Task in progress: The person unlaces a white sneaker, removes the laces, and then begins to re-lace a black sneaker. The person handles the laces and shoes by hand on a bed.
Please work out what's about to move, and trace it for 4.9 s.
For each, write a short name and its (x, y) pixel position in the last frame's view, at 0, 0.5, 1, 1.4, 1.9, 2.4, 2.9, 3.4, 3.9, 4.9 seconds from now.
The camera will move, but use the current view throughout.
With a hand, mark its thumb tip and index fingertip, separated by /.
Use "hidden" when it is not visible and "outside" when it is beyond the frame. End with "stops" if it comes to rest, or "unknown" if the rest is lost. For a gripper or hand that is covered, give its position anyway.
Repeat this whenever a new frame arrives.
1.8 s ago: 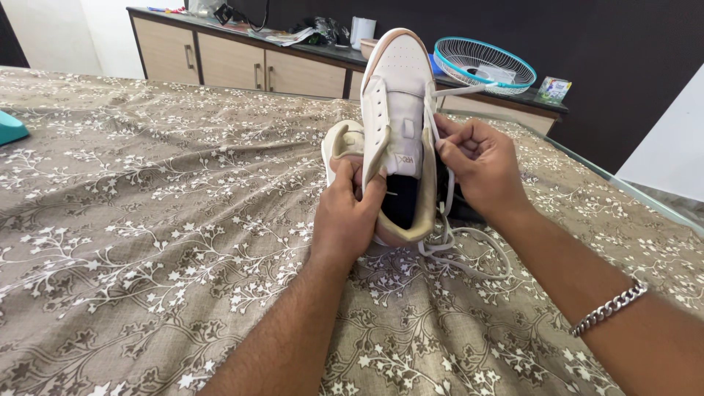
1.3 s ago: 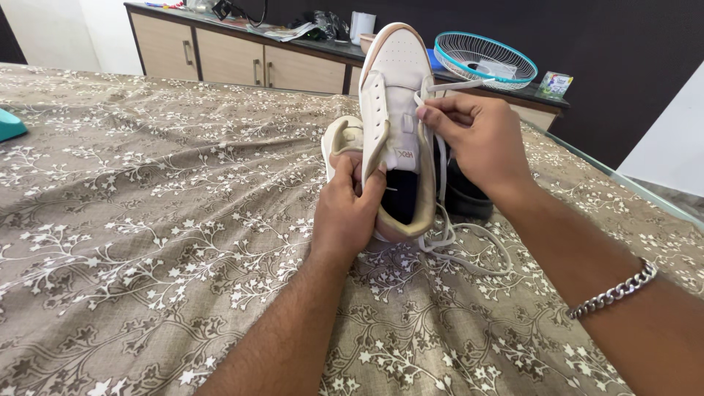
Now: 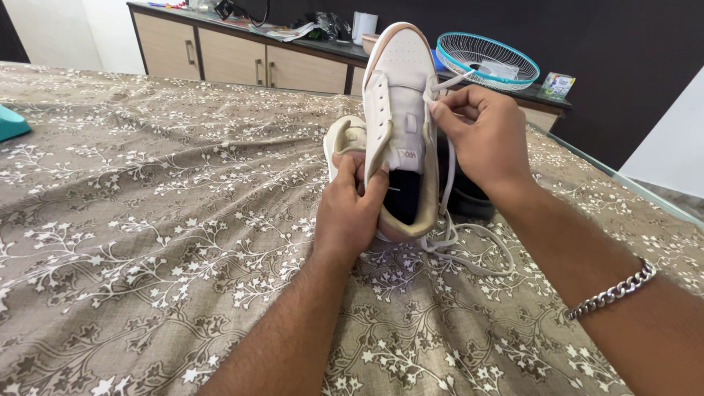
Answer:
white sneaker with tan heel: (399, 132) (400, 134) (400, 134) (398, 133) (401, 134) (411, 131) (420, 128) (413, 131) (411, 133) (408, 142)
white sneaker with tan heel: (344, 141) (344, 141) (344, 141) (344, 141) (344, 141) (344, 141) (344, 141) (344, 141) (344, 141) (356, 160)
off-white shoelace: (447, 209) (450, 215) (446, 212) (447, 211) (446, 217) (451, 219) (457, 252) (454, 225) (472, 241) (530, 228)
left hand: (384, 169)/(373, 165) (383, 170)/(373, 166) (384, 171)/(371, 167) (380, 171)/(370, 166) (381, 172)/(370, 163) (387, 181)/(373, 163) (396, 193)/(378, 174) (387, 181)/(373, 176) (382, 171)/(371, 172) (362, 185)/(350, 130)
right hand: (434, 106)/(436, 110) (443, 132)/(444, 136) (427, 114)/(431, 112) (441, 128)/(435, 129) (442, 139)/(440, 138) (444, 151)/(443, 148) (422, 153)/(429, 146) (447, 120)/(446, 125) (516, 127)/(554, 114) (424, 231)/(429, 201)

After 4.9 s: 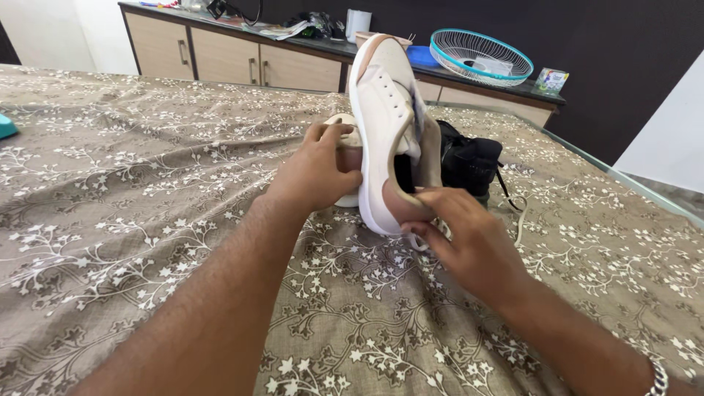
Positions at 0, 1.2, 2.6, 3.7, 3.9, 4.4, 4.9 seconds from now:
white sneaker with tan heel: (391, 137) (310, 140) (347, 153) stops
white sneaker with tan heel: (345, 156) (245, 134) (292, 139) (293, 153) stops
off-white shoelace: (519, 223) (519, 223) (425, 229) (529, 129) (569, 119) (464, 208) (420, 191)
left hand: (353, 181)/(340, 127) (246, 177)/(236, 120) (336, 177)/(306, 128) (404, 143)/(394, 157) (284, 35)/(287, 46) (261, 115)/(261, 110) (407, 183)/(407, 184)
right hand: (414, 227)/(419, 197) (341, 168)/(348, 138) (428, 219)/(443, 206) (585, 54)/(566, 53) (619, 44)/(610, 48) (491, 136)/(477, 141) (445, 152)/(435, 139)

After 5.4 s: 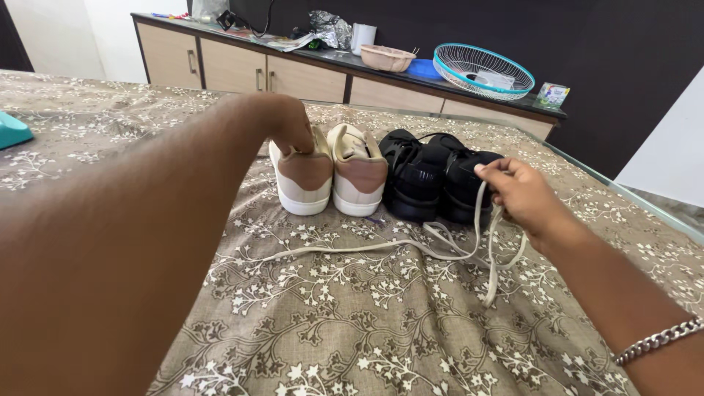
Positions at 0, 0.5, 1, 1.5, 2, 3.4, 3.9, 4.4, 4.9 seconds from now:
off-white shoelace: (468, 244) (455, 245) (452, 246) (441, 244) (441, 245) (403, 112) (359, 236) (216, 231) (199, 227)
bundled off-white shoelace: hidden hidden hidden (299, 105) (305, 219) stops
left hand: (306, 152)/(303, 147) (303, 157)/(304, 153) (304, 157)/(309, 154) (299, 97)/(296, 87) (304, 221)/(314, 208) outside (308, 106)/(284, 82) (290, 121)/(299, 130) (397, 157)/(389, 166)
right hand: (479, 169)/(484, 179) (457, 199)/(459, 208) (449, 209)/(452, 218) (445, 221)/(449, 225) (442, 226)/(448, 227) (534, 172)/(529, 203) (445, 184)/(425, 207) (440, 162)/(430, 188) (429, 165)/(420, 191)

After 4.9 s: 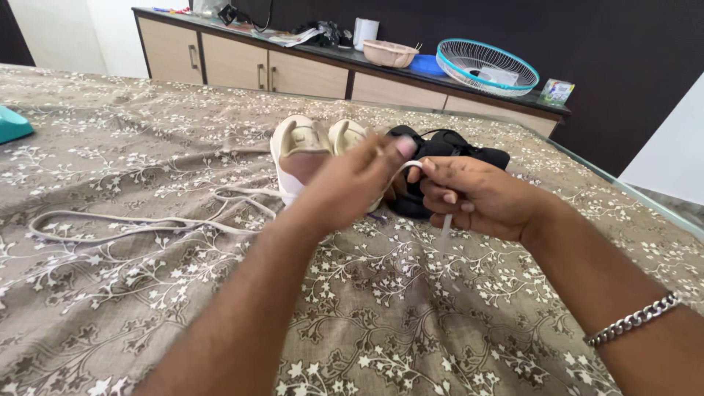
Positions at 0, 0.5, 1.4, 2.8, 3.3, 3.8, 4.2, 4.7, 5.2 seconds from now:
off-white shoelace: (192, 224) (194, 225) (200, 230) (205, 230) (210, 235) (209, 231) (208, 237) (246, 258) (463, 161)
left hand: (396, 152)/(388, 162) (330, 160)/(312, 164) (410, 235)/(409, 192) (407, 191)/(399, 191) (425, 225)/(411, 227) (414, 201)/(405, 203) (417, 202)/(405, 202) (405, 177)/(379, 172) (441, 216)/(434, 229)
right hand: (429, 160)/(420, 187) (445, 164)/(436, 185) (500, 157)/(490, 161) (424, 212)/(411, 227) (474, 165)/(458, 159) (426, 204)/(407, 210) (428, 208)/(424, 224) (449, 195)/(461, 216) (504, 139)/(493, 129)

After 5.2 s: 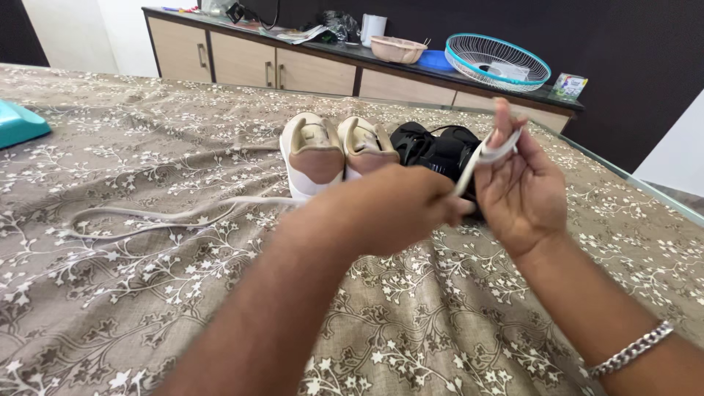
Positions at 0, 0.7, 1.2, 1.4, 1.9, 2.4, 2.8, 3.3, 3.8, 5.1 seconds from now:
off-white shoelace: (484, 156) (450, 200) (476, 131) (464, 143) (441, 186) (473, 139) (442, 187) (466, 142) (445, 186) (448, 191)
left hand: (460, 211)/(452, 224) (456, 99)/(450, 126) (460, 186)/(453, 198) (476, 177)/(467, 189) (433, 143)/(410, 171) (475, 181)/(464, 188) (439, 125)/(416, 148) (455, 182)/(443, 179) (443, 137)/(422, 157) (427, 186)/(441, 174)
right hand: (527, 135)/(517, 125) (470, 183)/(454, 197) (509, 111)/(485, 99) (476, 131)/(449, 133) (467, 160)/(439, 176) (470, 151)/(449, 133) (466, 170)/(435, 177) (491, 136)/(462, 113) (472, 163)/(436, 181) (472, 163)/(431, 180)

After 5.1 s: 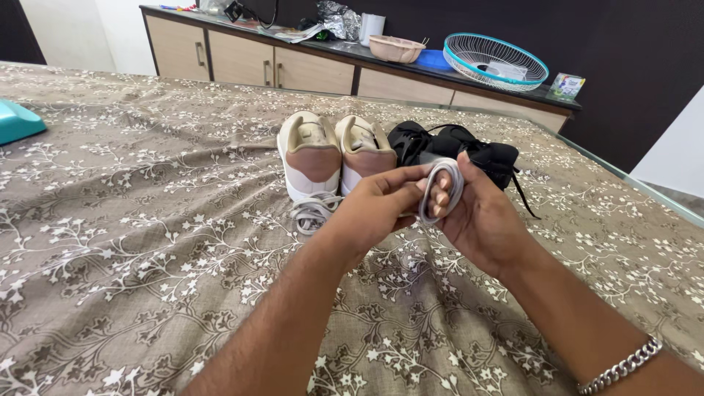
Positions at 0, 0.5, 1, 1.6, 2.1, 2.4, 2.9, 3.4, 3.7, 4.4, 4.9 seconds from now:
off-white shoelace: (441, 189) (447, 191) (418, 225) (422, 209) (425, 210) (420, 206) (401, 193) (386, 217) stops
left hand: (421, 185)/(435, 172) (468, 205)/(454, 174) (423, 194)/(421, 180) (417, 203)/(411, 188) (418, 198)/(425, 193) (414, 188)/(419, 186) (390, 194)/(389, 174) (364, 199)/(362, 197) (370, 212)/(364, 205) (367, 192)/(364, 192) (400, 165)/(402, 136)
right hand: (465, 161)/(425, 179) (419, 208)/(406, 213) (416, 201)/(422, 224) (428, 188)/(413, 208) (436, 183)/(418, 202) (426, 181)/(405, 195) (402, 197)/(410, 173) (382, 216)/(394, 187) (383, 223)/(387, 202) (392, 210)/(402, 197) (443, 172)/(483, 136)

